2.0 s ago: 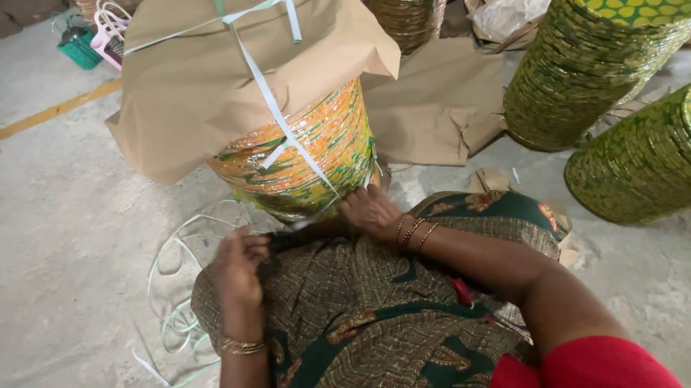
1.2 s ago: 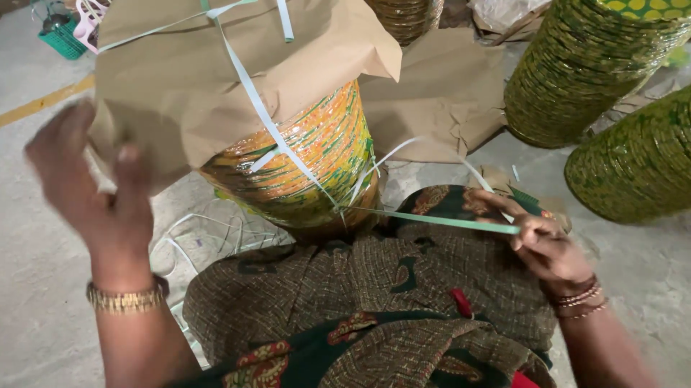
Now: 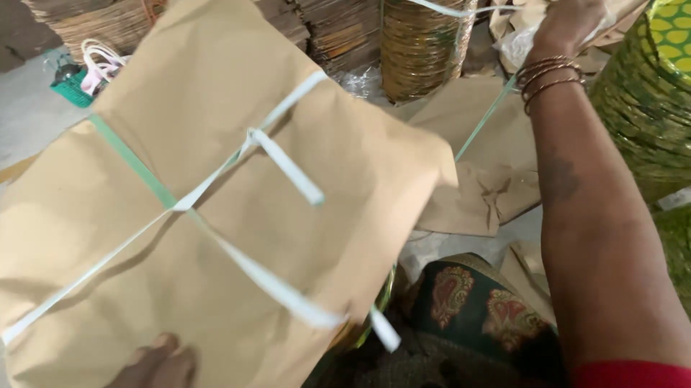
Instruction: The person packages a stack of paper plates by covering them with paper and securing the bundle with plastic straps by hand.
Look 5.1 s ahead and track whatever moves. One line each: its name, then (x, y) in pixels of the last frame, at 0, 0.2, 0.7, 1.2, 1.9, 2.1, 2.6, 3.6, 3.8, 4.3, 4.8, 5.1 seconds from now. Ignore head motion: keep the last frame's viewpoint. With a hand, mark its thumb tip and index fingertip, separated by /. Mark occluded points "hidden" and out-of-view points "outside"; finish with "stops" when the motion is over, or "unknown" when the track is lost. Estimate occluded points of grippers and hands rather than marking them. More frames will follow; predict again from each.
paper-covered bundle of orange and green plates: (238, 242) (224, 236) (262, 230) (275, 242) (275, 242) (260, 239) (275, 202) (214, 218) (215, 219) (277, 219) (275, 210) (275, 210)
pale green plastic strap: (486, 119) (497, 133) (457, 314) (355, 379) (282, 386) (300, 339) (301, 311) (349, 287) (346, 310) (353, 339) (335, 346) (339, 343)
left hand: (165, 346)/(160, 330) (277, 359)/(223, 318) (303, 338)/(265, 295) outside outside/(274, 356) (233, 356)/(252, 335) (224, 345)/(249, 326) (360, 365)/(367, 350) outside/(365, 370) (316, 372)/(343, 360) (295, 371)/(320, 357) (299, 373)/(324, 357)
right hand: outside/(574, 8) (609, 15)/(595, 36) (542, 375)/outside outside outside (136, 356)/(112, 317) (136, 213)/(151, 172) (186, 167)/(194, 150) (205, 159)/(207, 140) (372, 140)/(385, 142) (383, 255)/(380, 258) (359, 292)/(364, 284)

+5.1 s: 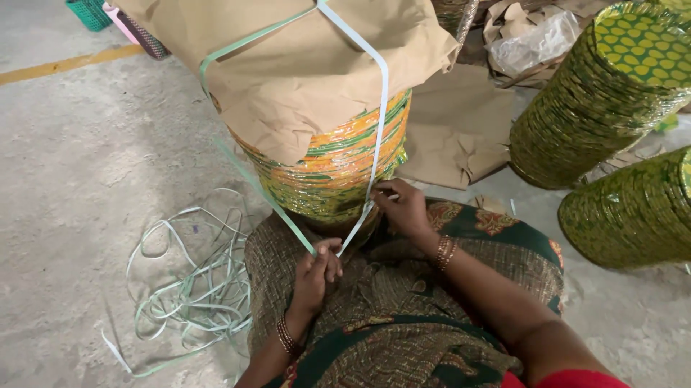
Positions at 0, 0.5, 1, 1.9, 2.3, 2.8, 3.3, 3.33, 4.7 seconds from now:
pale green plastic strap: (354, 232) (352, 236) (337, 231) (281, 204) (338, 218) (334, 205) (358, 201) (356, 199) (416, 203)
left hand: (322, 246)/(340, 243) (322, 244)/(340, 245) (301, 230)/(319, 228) (330, 207)/(344, 201) (306, 196)/(328, 191) (288, 193)/(310, 187) (328, 209)/(336, 195) (328, 209)/(333, 191) (277, 92)/(264, 60)
right hand: (375, 194)/(378, 189) (368, 195)/(373, 191) (367, 212)/(363, 207) (376, 210)/(367, 200) (375, 222)/(361, 214) (380, 210)/(365, 198) (377, 240)/(375, 227) (377, 248)/(374, 233) (442, 176)/(434, 181)

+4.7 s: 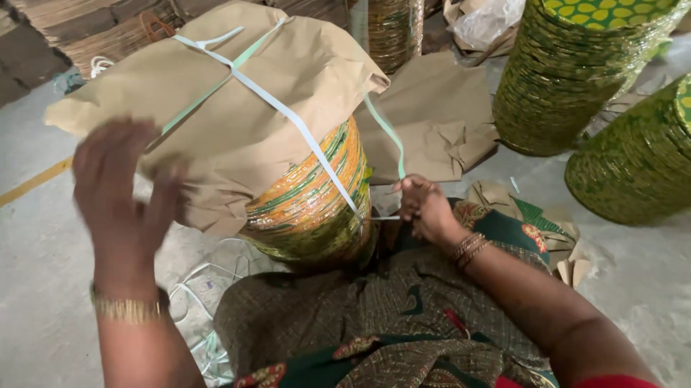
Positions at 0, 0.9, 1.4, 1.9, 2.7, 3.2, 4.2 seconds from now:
paper-covered bundle of orange and green plates: (275, 156) (252, 164) (293, 132) (308, 133) (313, 119) stops
pale green plastic strap: (387, 218) (365, 113) (395, 130) (384, 187) (350, 184) (348, 172) (265, 186)
left hand: (187, 170)/(164, 146) (103, 131)/(111, 153) (317, 87)/(275, 68) (327, 91)/(291, 68) (301, 188)/(293, 170) (302, 177)/(297, 166) (299, 186)/(300, 175)
right hand: (405, 185)/(399, 191) (398, 67)/(394, 71) (424, 109)/(415, 121) (376, 238)/(373, 232) (323, 207)/(326, 214) (316, 197)/(316, 204) (283, 192)/(272, 183)

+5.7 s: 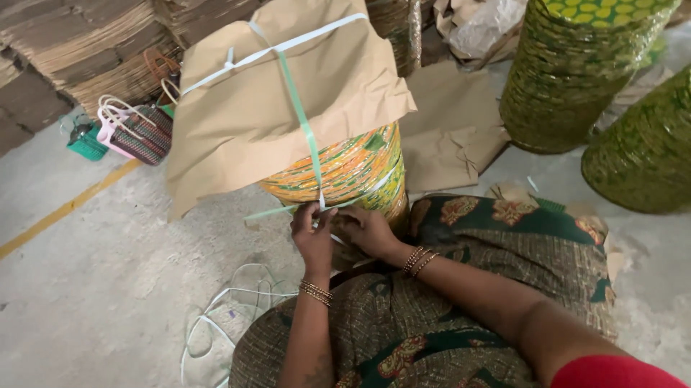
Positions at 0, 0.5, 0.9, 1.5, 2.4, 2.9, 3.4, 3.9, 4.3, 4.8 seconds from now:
pale green plastic strap: (340, 205) (342, 209) (338, 213) (334, 218) (341, 214) (350, 208) (352, 208) (354, 212) (331, 203) (333, 208)
left hand: (334, 209)/(322, 208) (332, 218)/(329, 220) (330, 219)/(331, 220) (332, 220)/(334, 218) (327, 216)/(321, 200) (326, 216)/(321, 200) (327, 215)/(324, 209) (323, 208)/(321, 208) (321, 208)/(320, 206) (334, 219)/(324, 212)
right hand: (345, 225)/(338, 214) (340, 229)/(332, 219) (344, 227)/(330, 218) (336, 228)/(334, 222) (361, 224)/(361, 222) (378, 221)/(369, 214) (384, 215)/(374, 205) (382, 224)/(383, 220) (337, 211)/(342, 206) (343, 209)/(340, 206)

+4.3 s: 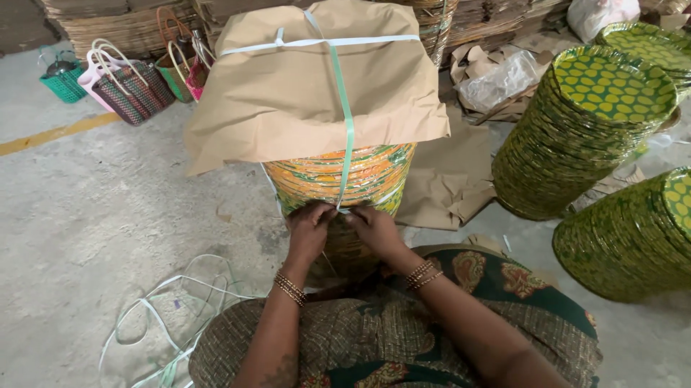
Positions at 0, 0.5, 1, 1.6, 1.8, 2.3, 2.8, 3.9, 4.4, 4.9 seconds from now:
paper-covered bundle of orange and green plates: (335, 149) (335, 149) (335, 149) (335, 149) (335, 149) (315, 150) (319, 160) (325, 150) stops
pale green plastic strap: (344, 210) (344, 215) (348, 211) (331, 231) (373, 208) (358, 217) (364, 219) (358, 229) (333, 237) (315, 245)
left hand: (334, 212)/(333, 210) (344, 226)/(335, 217) (340, 222)/(339, 208) (315, 213)/(328, 190) (408, 138)/(391, 87) (375, 134)/(351, 118) (370, 139)/(345, 127) (315, 216)/(326, 193) (339, 242)/(346, 225) (337, 224)/(338, 220)
right hand: (349, 219)/(354, 215) (354, 219)/(351, 215) (358, 222)/(359, 221) (350, 273)/(355, 264) (355, 269)/(361, 265) (379, 262)/(383, 251) (394, 261)/(402, 251) (341, 288)/(347, 279) (318, 292)/(325, 281) (354, 206)/(360, 200)

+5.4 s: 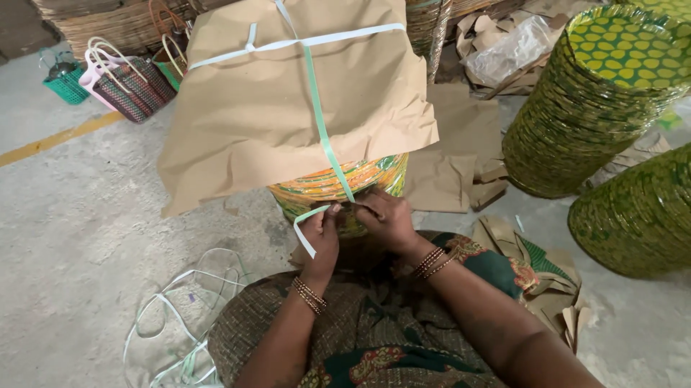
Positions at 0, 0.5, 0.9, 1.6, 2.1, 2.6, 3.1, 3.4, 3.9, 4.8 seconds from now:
pale green plastic strap: (312, 213) (307, 207) (317, 183) (323, 183) (323, 182) (312, 184) (340, 209) (363, 200) (356, 215) (371, 208)
left hand: (337, 208)/(339, 203) (337, 208)/(338, 203) (344, 220)/(338, 203) (357, 217)/(348, 204) (350, 222)/(345, 205) (343, 224)/(336, 210) (343, 232)/(337, 213) (343, 229)/(335, 209) (335, 218)/(332, 198) (340, 205)/(337, 198)
right hand: (360, 209)/(356, 201) (359, 220)/(346, 202) (357, 225)/(344, 199) (351, 203)/(352, 192) (349, 208)/(349, 204) (336, 207)/(349, 198) (367, 196)/(360, 197) (386, 193)/(379, 193) (379, 217)/(375, 223) (419, 202)/(413, 210)

